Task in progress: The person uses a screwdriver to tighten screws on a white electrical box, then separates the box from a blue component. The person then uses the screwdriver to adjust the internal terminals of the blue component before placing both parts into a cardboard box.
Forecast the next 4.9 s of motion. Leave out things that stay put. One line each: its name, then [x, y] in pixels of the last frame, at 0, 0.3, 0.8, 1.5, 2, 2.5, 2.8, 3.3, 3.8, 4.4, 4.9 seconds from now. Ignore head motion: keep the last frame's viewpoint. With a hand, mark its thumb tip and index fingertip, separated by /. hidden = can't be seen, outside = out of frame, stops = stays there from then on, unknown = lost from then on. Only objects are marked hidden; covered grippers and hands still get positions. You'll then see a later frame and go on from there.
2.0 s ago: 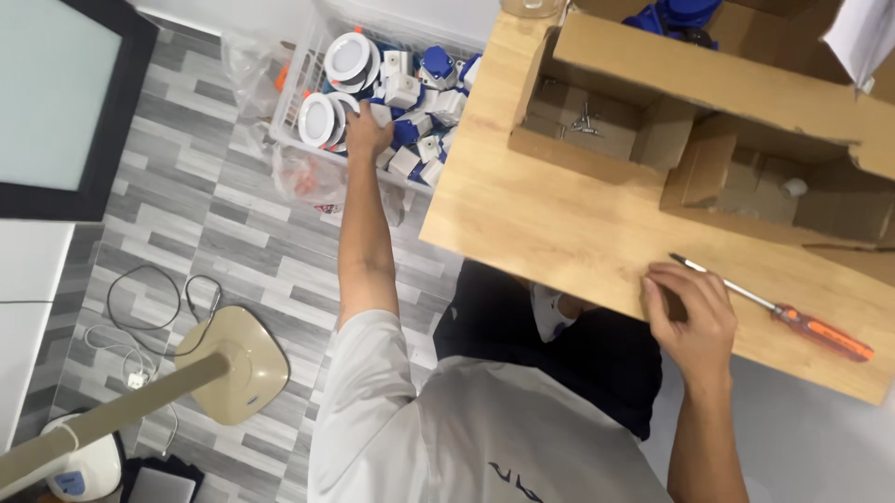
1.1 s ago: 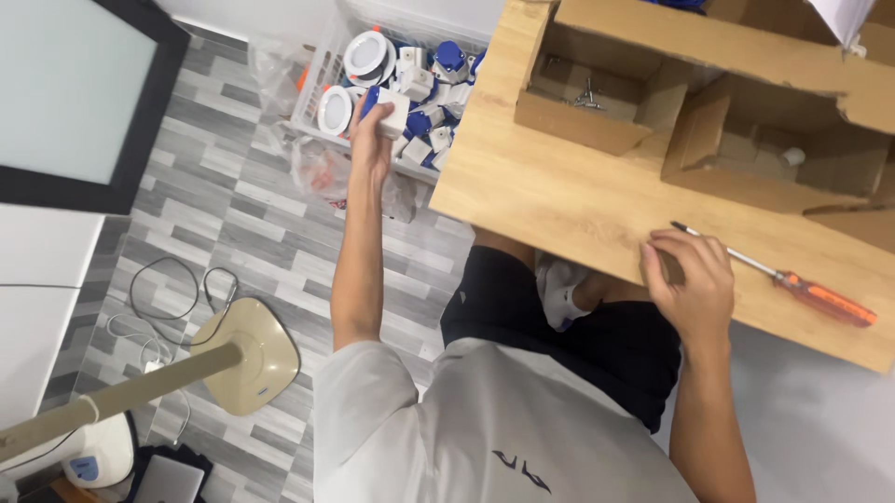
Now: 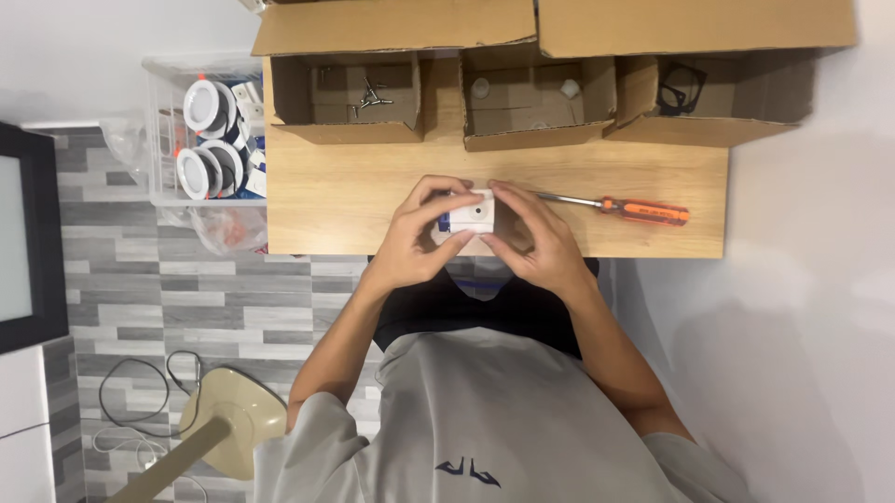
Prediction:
white and blue electrical socket box: [468, 212] [464, 212] [464, 215] [465, 213] [465, 213] [462, 214] [465, 215] [465, 216] [463, 214] [460, 231] [446, 198]
small white plastic cap: [478, 211] [478, 211] [480, 212] [482, 210] [481, 210] [477, 208] [473, 199] [473, 144] [488, 107] [502, 124] [502, 124]
left hand: [472, 232]/[480, 199] [476, 223]/[478, 201] [486, 229]/[484, 198] [485, 229]/[468, 213] [487, 228]/[479, 200] [477, 221]/[479, 202] [481, 212]/[479, 190] [479, 161]/[482, 131] [505, 128]/[490, 109] [485, 241]/[496, 244] [422, 238]/[476, 185]
right hand: [481, 237]/[493, 189] [478, 233]/[488, 192] [478, 234]/[489, 194] [478, 234]/[487, 193] [478, 233]/[487, 192] [476, 234]/[489, 194] [475, 235]/[488, 193] [475, 236]/[486, 194] [478, 237]/[487, 199] [572, 225]/[593, 204] [613, 217]/[637, 196]

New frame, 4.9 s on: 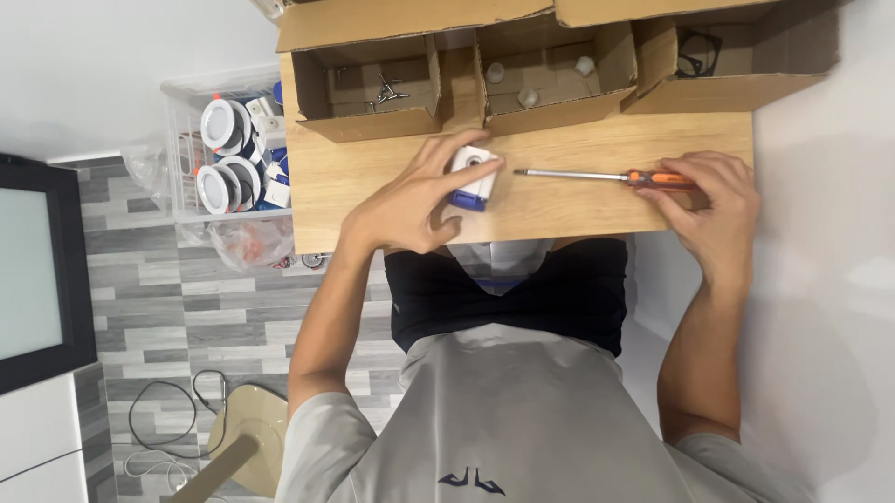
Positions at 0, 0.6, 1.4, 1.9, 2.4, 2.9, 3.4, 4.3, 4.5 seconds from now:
orange-handled screwdriver: [632, 177] [640, 207] [616, 212] stops
left hand: [449, 222]/[503, 159] [498, 212]/[484, 164] [506, 207]/[483, 159] stops
right hand: [641, 187]/[665, 163] [685, 212]/[693, 203] [662, 205]/[660, 202] [648, 223]/[656, 208] [658, 205]/[663, 192] [664, 190]/[653, 199] [643, 224]/[663, 202] [655, 209]/[658, 204] [650, 221]/[667, 210]

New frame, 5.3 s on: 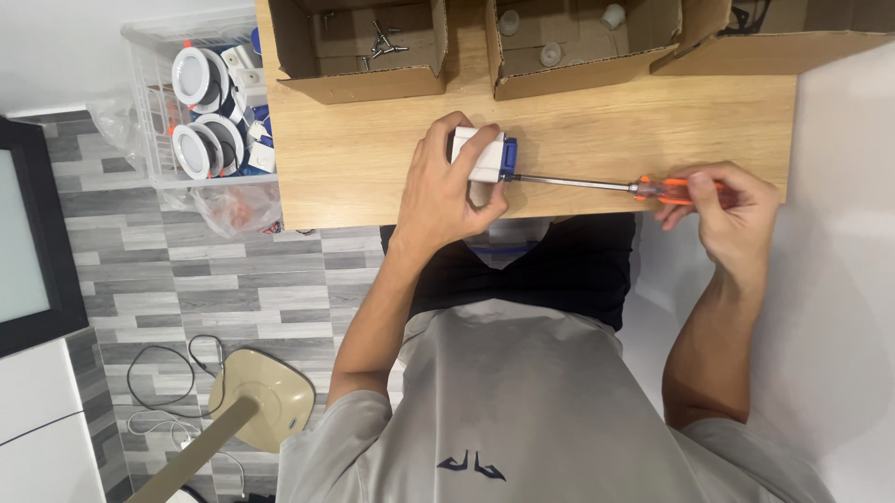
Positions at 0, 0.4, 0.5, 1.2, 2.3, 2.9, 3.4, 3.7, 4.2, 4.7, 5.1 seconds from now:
orange-handled screwdriver: [636, 187] [640, 185] [640, 186] [640, 188] [642, 190] [641, 190] [640, 191] [643, 189] [660, 197] [666, 197] [670, 188]
small metal screw: [505, 177] [506, 176] [506, 176] [506, 178] [506, 177] [506, 177] [505, 176] [507, 175] [533, 187] [399, 41] hidden
left hand: [501, 185]/[494, 130] [501, 185]/[493, 130] [501, 185]/[493, 130] [501, 185]/[492, 131] [501, 183]/[494, 128] [502, 182]/[493, 130] [501, 184]/[494, 130] [504, 184]/[497, 127] [512, 183]/[528, 184] [392, 28]/[394, 45] [431, 86]/[433, 83]
right hand: [694, 172]/[674, 183] [674, 204]/[700, 188] [671, 201]/[694, 174] [673, 203]/[692, 184] [684, 195]/[690, 183] [689, 193]/[694, 188] [684, 197]/[690, 186] [681, 205]/[693, 196] [703, 214]/[715, 207] [712, 218]/[726, 211] [722, 209]/[732, 198]

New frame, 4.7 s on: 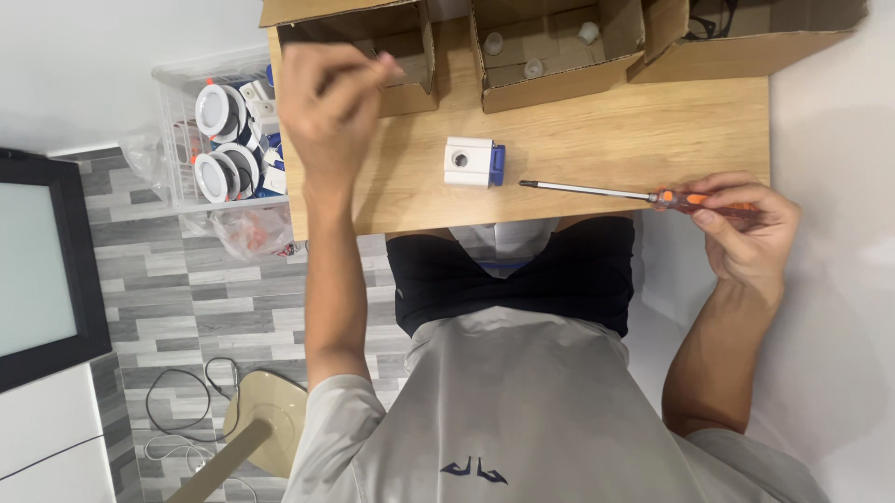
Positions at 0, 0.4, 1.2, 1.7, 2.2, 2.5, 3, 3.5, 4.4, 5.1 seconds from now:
orange-handled screwdriver: [652, 197] [656, 189] [651, 178] [643, 187] [633, 188] [630, 192] [628, 188] [630, 189] [629, 187] [629, 195]
left hand: [384, 52]/[386, 66] [420, 99]/[422, 97] [506, 185]/[494, 148] [518, 198]/[503, 159] stops
right hand: [696, 214]/[709, 207] [706, 206]/[715, 195] [713, 182]/[719, 176] [704, 184]/[710, 181] [691, 185]/[699, 180] [687, 187]/[677, 188] [667, 204]/[683, 192] [674, 189]/[683, 176] [663, 201]/[683, 173] [688, 179]/[666, 184]

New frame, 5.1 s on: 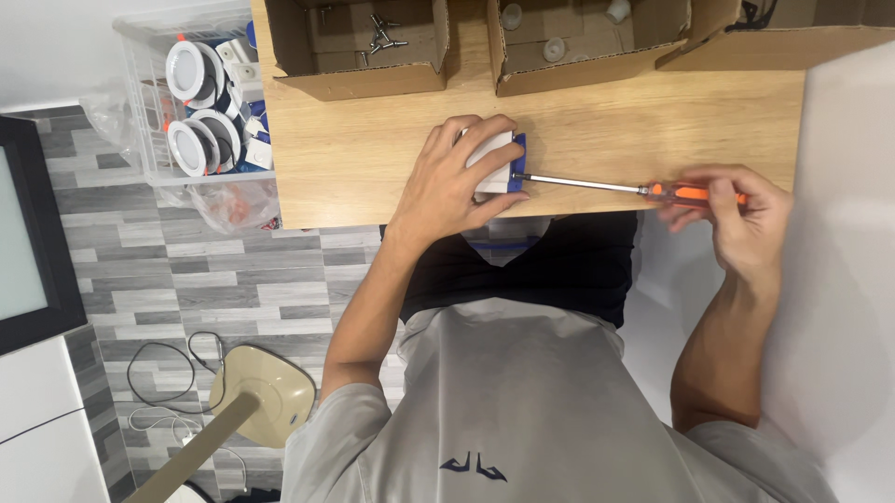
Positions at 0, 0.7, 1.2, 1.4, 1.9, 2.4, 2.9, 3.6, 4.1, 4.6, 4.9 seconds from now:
orange-handled screwdriver: [645, 190] [647, 188] [646, 187] [649, 186] [650, 185] [650, 186] [650, 186] [651, 192] [663, 193] [678, 195] [691, 184]
small metal screw: hidden [516, 175] [516, 176] [516, 176] [516, 176] [517, 175] [517, 175] [516, 177] [521, 181] [451, 100] hidden
left hand: [528, 191]/[517, 154] [522, 190]/[517, 154] [508, 180]/[516, 152] [509, 181]/[517, 151] [509, 180]/[515, 152] [510, 180]/[516, 152] [511, 178]/[515, 152] [511, 178]/[515, 152] [525, 180]/[519, 174] [441, 109]/[441, 104] [408, 50]/[374, 60]
right hand: [712, 178]/[685, 181] [694, 187]/[695, 182] [703, 169]/[692, 184] [696, 190]/[708, 180] [700, 183]/[703, 176] [708, 175]/[703, 177] [714, 173]/[696, 176] [700, 205]/[707, 190] [713, 207]/[723, 198] [731, 213]/[744, 203] [755, 203]/[761, 192]

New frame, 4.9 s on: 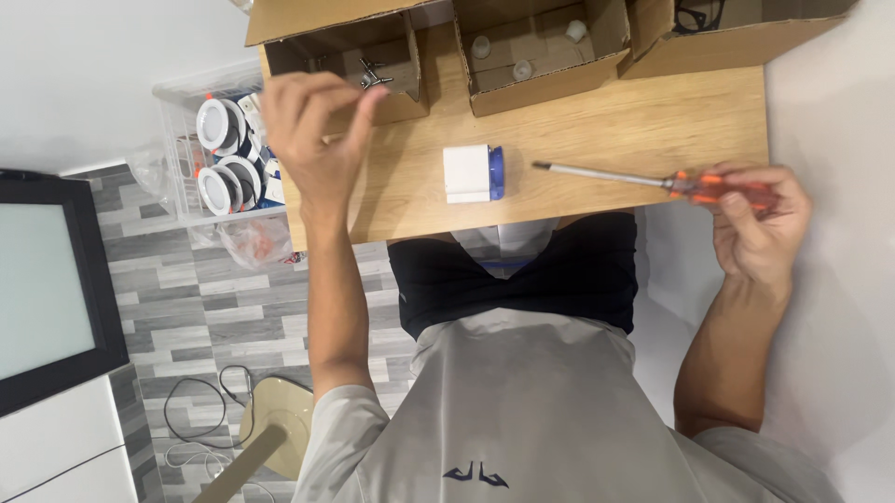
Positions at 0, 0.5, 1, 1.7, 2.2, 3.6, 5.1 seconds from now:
orange-handled screwdriver: [666, 183] [656, 174] [645, 185] [631, 188] [627, 188] [624, 195] [627, 187]
left hand: [384, 85]/[355, 96] [507, 195]/[483, 143] [509, 202]/[482, 174] [502, 191]/[496, 175] stops
right hand: [727, 195]/[733, 184] [719, 191]/[723, 177] [715, 187]/[715, 180] [699, 187]/[699, 179] [686, 177]/[684, 182] [679, 174]/[671, 184] [670, 189]/[684, 176]

